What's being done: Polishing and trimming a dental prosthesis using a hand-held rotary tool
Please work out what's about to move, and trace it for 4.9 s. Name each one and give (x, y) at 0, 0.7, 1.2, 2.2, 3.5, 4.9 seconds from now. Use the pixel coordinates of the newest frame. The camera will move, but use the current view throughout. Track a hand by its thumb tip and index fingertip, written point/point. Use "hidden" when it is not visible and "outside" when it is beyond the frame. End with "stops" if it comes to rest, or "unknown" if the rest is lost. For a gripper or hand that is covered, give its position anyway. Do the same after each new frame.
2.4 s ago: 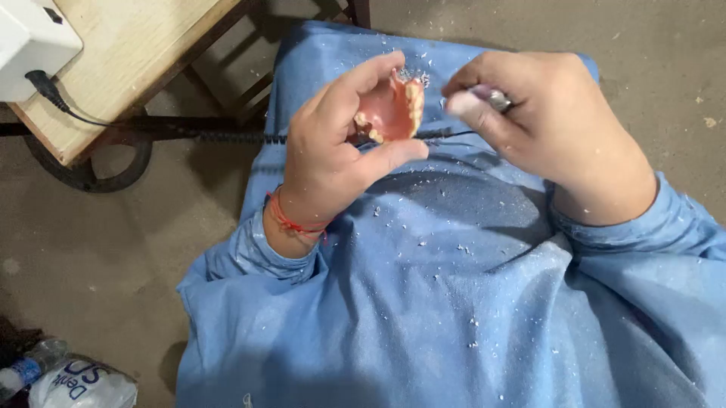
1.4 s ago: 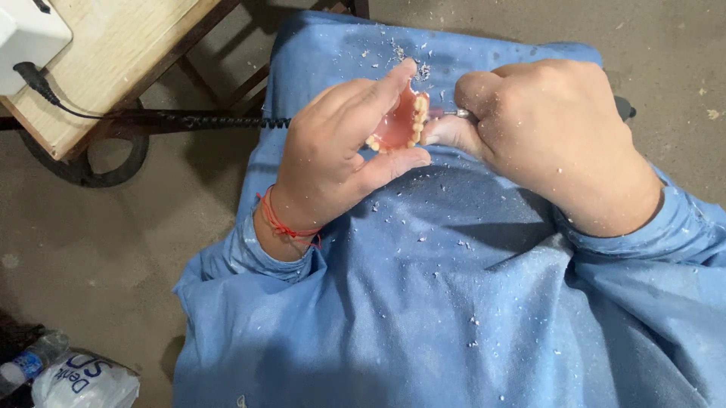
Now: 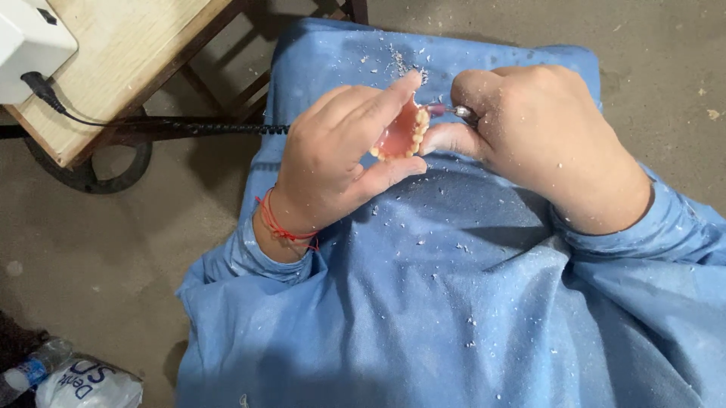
pink denture with white teeth: (404, 129) (406, 114) (414, 113) (414, 113) (415, 107) (411, 101)
left hand: (432, 158)/(414, 82) (418, 158)/(413, 63) (424, 155)/(415, 69) (422, 161)/(417, 72) (418, 151)/(407, 63) (418, 139)/(404, 67)
right hand: (420, 147)/(481, 119) (432, 142)/(464, 109) (425, 148)/(459, 121) (422, 151)/(466, 119) stops

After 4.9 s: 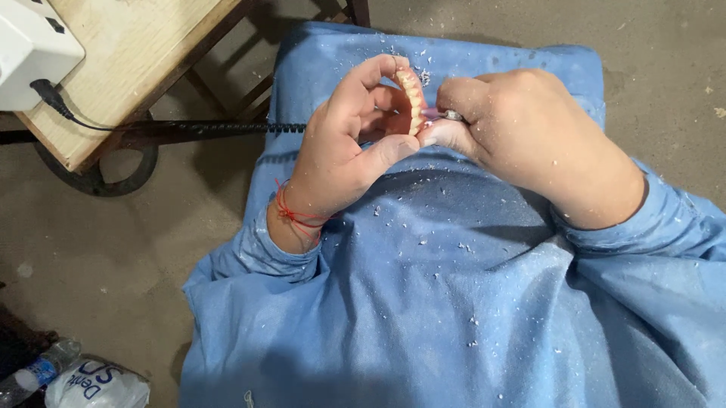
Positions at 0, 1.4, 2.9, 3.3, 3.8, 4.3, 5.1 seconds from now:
pink denture with white teeth: (411, 104) (409, 101) (413, 133) (418, 143) (419, 141) (417, 136) (419, 110)
corded rotary tool with purple bur: (454, 116) (450, 118) (461, 139) (467, 119) (467, 118) (465, 134) (459, 116)
left hand: (417, 141)/(403, 70) (411, 145)/(402, 60) (415, 171)/(419, 89) (418, 180)/(431, 99) (416, 179)/(428, 99) (418, 178)/(416, 72) (425, 151)/(414, 71)
right hand: (423, 138)/(464, 117) (422, 140)/(451, 120) (429, 171)/(454, 139) (438, 177)/(461, 126) (439, 173)/(464, 124) (434, 175)/(466, 135) (426, 148)/(445, 120)

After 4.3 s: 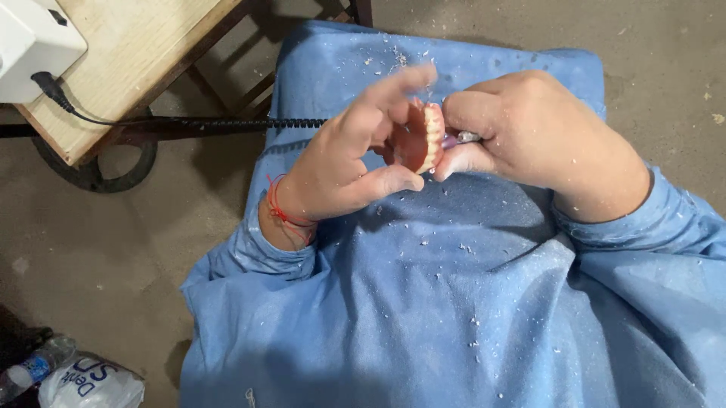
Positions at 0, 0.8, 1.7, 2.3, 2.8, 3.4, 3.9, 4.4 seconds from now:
pink denture with white teeth: (422, 137) (424, 111) (422, 113) (421, 112) (426, 119) (419, 113) (411, 107) (414, 104)
corded rotary tool with purple bur: (468, 136) (463, 118) (458, 128) (456, 128) (463, 118) (457, 129) (452, 124) (453, 121)
left hand: (422, 178)/(422, 73) (429, 151)/(420, 72) (426, 147)/(417, 76) (425, 149)/(418, 75) (426, 163)/(430, 81) (420, 155)/(418, 73) (422, 144)/(406, 68) (425, 140)/(405, 66)
right hand: (438, 176)/(469, 137) (430, 149)/(449, 122) (428, 148)/(446, 125) (427, 148)/(440, 122) (429, 158)/(462, 132) (425, 152)/(459, 129) (425, 143)/(455, 125) (423, 143)/(468, 119)

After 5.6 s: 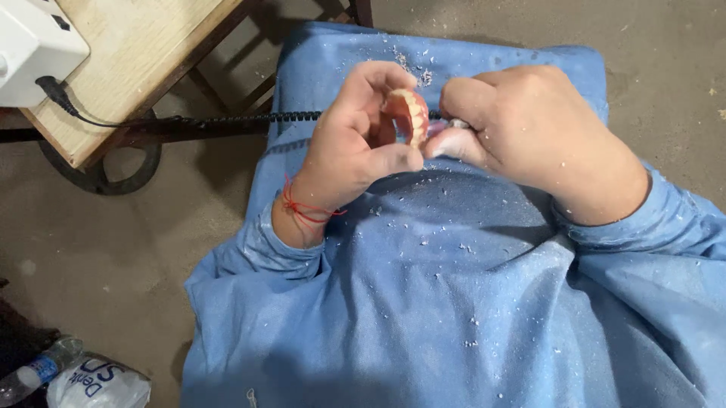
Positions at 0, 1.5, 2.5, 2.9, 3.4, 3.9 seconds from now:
pink denture with white teeth: (410, 117) (409, 130) (411, 129) (416, 126) (411, 146) (411, 151)
corded rotary tool with purple bur: (457, 124) (448, 133) (455, 133) (462, 131) (451, 138) (447, 146)
left hand: (426, 160)/(408, 87) (407, 122)/(409, 112) (412, 124)/(411, 112) (415, 118)/(415, 112) (412, 135)/(421, 115) (419, 142)/(424, 120)
right hand: (425, 145)/(471, 122) (430, 157)/(440, 147) (427, 154)/(472, 132) (432, 154)/(477, 120) (431, 177)/(433, 142) (431, 184)/(422, 149)

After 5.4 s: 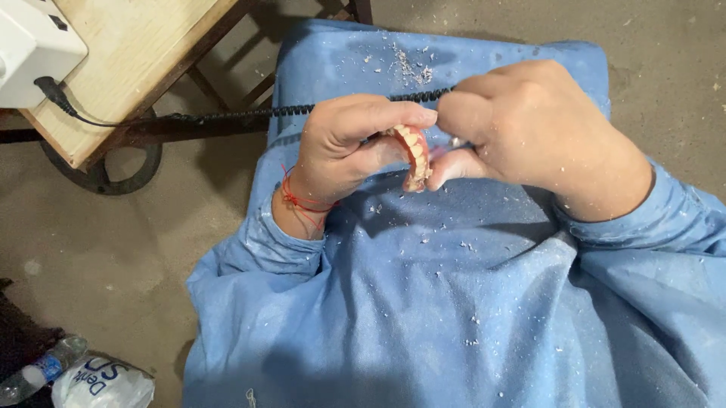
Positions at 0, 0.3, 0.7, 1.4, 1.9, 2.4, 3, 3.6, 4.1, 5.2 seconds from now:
pink denture with white teeth: (414, 153) (412, 150) (413, 152) (413, 141) (413, 139) (410, 134) (410, 131) (409, 131) (408, 133) (414, 148)
left hand: (419, 143)/(432, 120) (421, 148)/(422, 111) (416, 144)/(422, 120) (416, 131)/(427, 114) (417, 131)/(424, 111) (410, 124)/(420, 106) (410, 122)/(419, 104) (407, 125)/(416, 103) (409, 125)/(416, 105) (420, 143)/(431, 122)
right hand: (429, 185)/(469, 126) (430, 182)/(466, 133) (450, 180)/(445, 145) (448, 171)/(446, 154) (443, 170)/(443, 140) (438, 166)/(447, 147) (432, 165)/(449, 135) (431, 162)/(464, 133) (426, 168)/(463, 131) (428, 185)/(473, 138)

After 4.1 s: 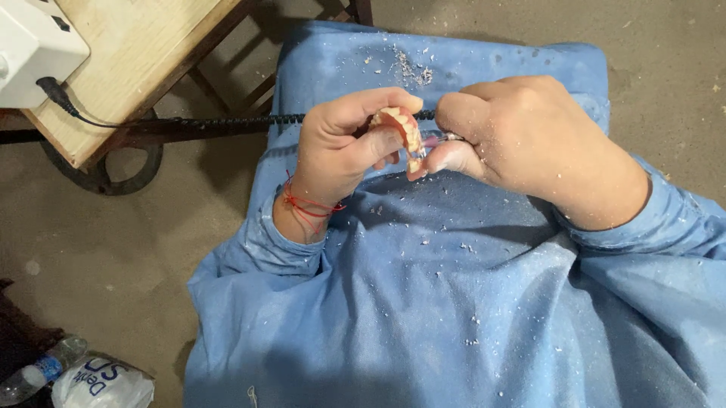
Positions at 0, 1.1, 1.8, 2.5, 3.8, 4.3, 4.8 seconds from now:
pink denture with white teeth: (407, 135) (413, 150) (407, 154) (424, 147) (422, 163) (405, 149) (416, 155)
corded rotary tool with purple bur: (449, 137) (452, 149) (441, 165) (457, 137) (460, 160) (452, 129) (457, 153)
left hand: (408, 127)/(415, 107) (419, 145)/(430, 124) (416, 145)/(423, 126) (426, 150)/(431, 109) (427, 165)/(434, 134) (402, 152)/(413, 116) (413, 156)/(425, 123)
right hand: (424, 170)/(462, 132) (426, 187)/(472, 140) (428, 194)/(442, 155) (438, 163)/(438, 145) (442, 197)/(432, 152) (447, 151)/(447, 136) (445, 181)/(445, 150)

